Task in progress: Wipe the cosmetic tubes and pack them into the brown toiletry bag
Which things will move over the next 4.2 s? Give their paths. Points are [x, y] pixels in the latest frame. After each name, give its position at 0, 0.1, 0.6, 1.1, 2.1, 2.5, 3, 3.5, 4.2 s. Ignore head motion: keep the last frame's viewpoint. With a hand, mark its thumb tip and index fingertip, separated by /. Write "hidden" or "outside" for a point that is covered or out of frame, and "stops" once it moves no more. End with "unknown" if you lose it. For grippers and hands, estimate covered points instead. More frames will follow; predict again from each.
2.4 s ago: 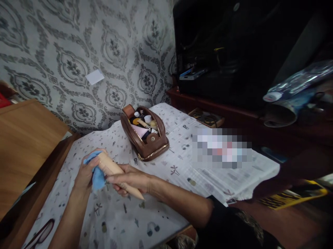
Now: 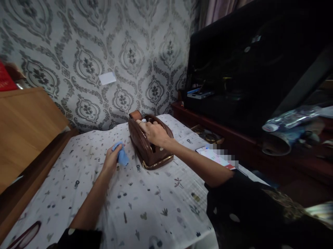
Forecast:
blue wiping cloth: [121, 155] [121, 158] [124, 160] [124, 161] [127, 163] [127, 162] [127, 165] [111, 172] [105, 169]
left hand: [123, 144]/[124, 146] [124, 147]/[124, 148] [125, 148]/[126, 151] [127, 151]/[126, 152] [129, 152]/[129, 155] [130, 153]/[129, 156] [129, 157]/[126, 158] [118, 168]/[112, 163] [135, 168]/[132, 163]
right hand: [146, 133]/[145, 126] [146, 132]/[144, 125] [147, 132]/[147, 127] [145, 130]/[142, 123] [147, 132]/[142, 123] [152, 133]/[147, 130] [170, 153]/[164, 150] [176, 132]/[175, 129] [170, 139]/[169, 135]

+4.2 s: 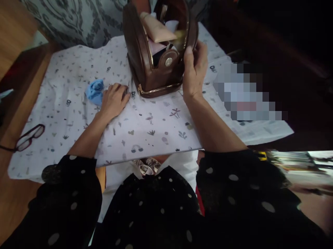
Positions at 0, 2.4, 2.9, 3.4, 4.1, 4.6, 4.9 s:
brown leather toiletry bag: [159, 50] [153, 54] [153, 54] [158, 61] [153, 72] [155, 67] [157, 65]

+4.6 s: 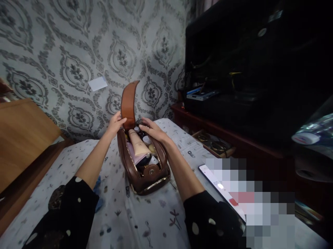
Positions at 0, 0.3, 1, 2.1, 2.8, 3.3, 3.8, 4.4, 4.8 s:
brown leather toiletry bag: [143, 157] [144, 158] [144, 157] [139, 153] [140, 153] [138, 154] [139, 156] [136, 155] [136, 155]
left hand: [127, 119]/[125, 112] [130, 126]/[131, 120] [129, 129]/[136, 123] [118, 183]/[120, 167] [130, 192]/[131, 179] [125, 192]/[130, 179] stops
right hand: [138, 125]/[139, 117] [136, 125]/[140, 111] [142, 126]/[139, 126] [134, 170]/[144, 145] [134, 168]/[147, 144] [135, 169]/[144, 145] [133, 171]/[144, 146] [133, 169]/[144, 145] [134, 168]/[144, 146]

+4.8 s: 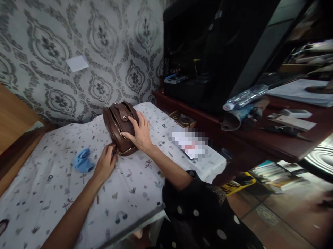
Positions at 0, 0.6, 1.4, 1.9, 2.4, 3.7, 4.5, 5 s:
left hand: [115, 154]/[118, 145] [116, 153]/[118, 145] [115, 153]/[117, 145] [103, 115]/[106, 117] [111, 107]/[112, 111] unknown

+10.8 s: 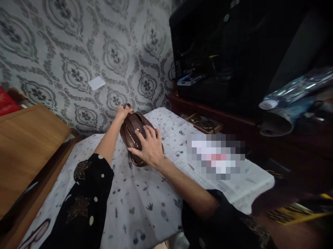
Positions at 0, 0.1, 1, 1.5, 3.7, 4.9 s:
right hand: [128, 149]/[136, 131] [128, 149]/[136, 131] [129, 149]/[136, 130] [129, 149]/[136, 132] [137, 143]/[139, 131] [136, 143]/[139, 130]

